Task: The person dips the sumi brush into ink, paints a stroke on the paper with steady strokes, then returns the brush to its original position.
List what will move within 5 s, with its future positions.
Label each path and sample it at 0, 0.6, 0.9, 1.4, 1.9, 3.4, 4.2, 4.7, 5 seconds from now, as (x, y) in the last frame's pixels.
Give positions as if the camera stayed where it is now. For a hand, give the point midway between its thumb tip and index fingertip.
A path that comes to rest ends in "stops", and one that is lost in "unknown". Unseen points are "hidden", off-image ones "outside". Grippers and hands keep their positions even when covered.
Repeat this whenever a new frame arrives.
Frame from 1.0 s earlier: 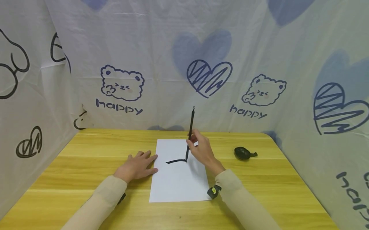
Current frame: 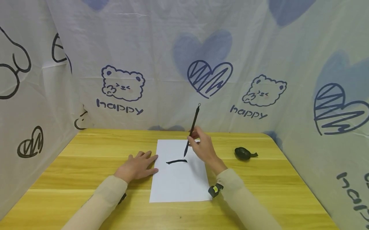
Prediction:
black sumi brush: (192, 130) (213, 123) (228, 123) (247, 127) (254, 143) (256, 167) (254, 168) (255, 171) (257, 173)
right hand: (187, 135) (206, 127) (220, 126) (238, 131) (242, 143) (247, 162) (247, 163) stops

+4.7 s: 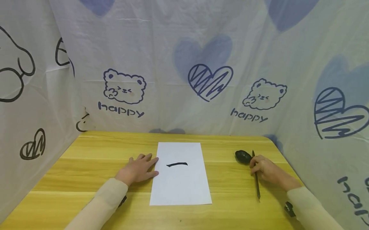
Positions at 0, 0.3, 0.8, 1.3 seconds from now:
right hand: (248, 168) (250, 168) (244, 154) unknown

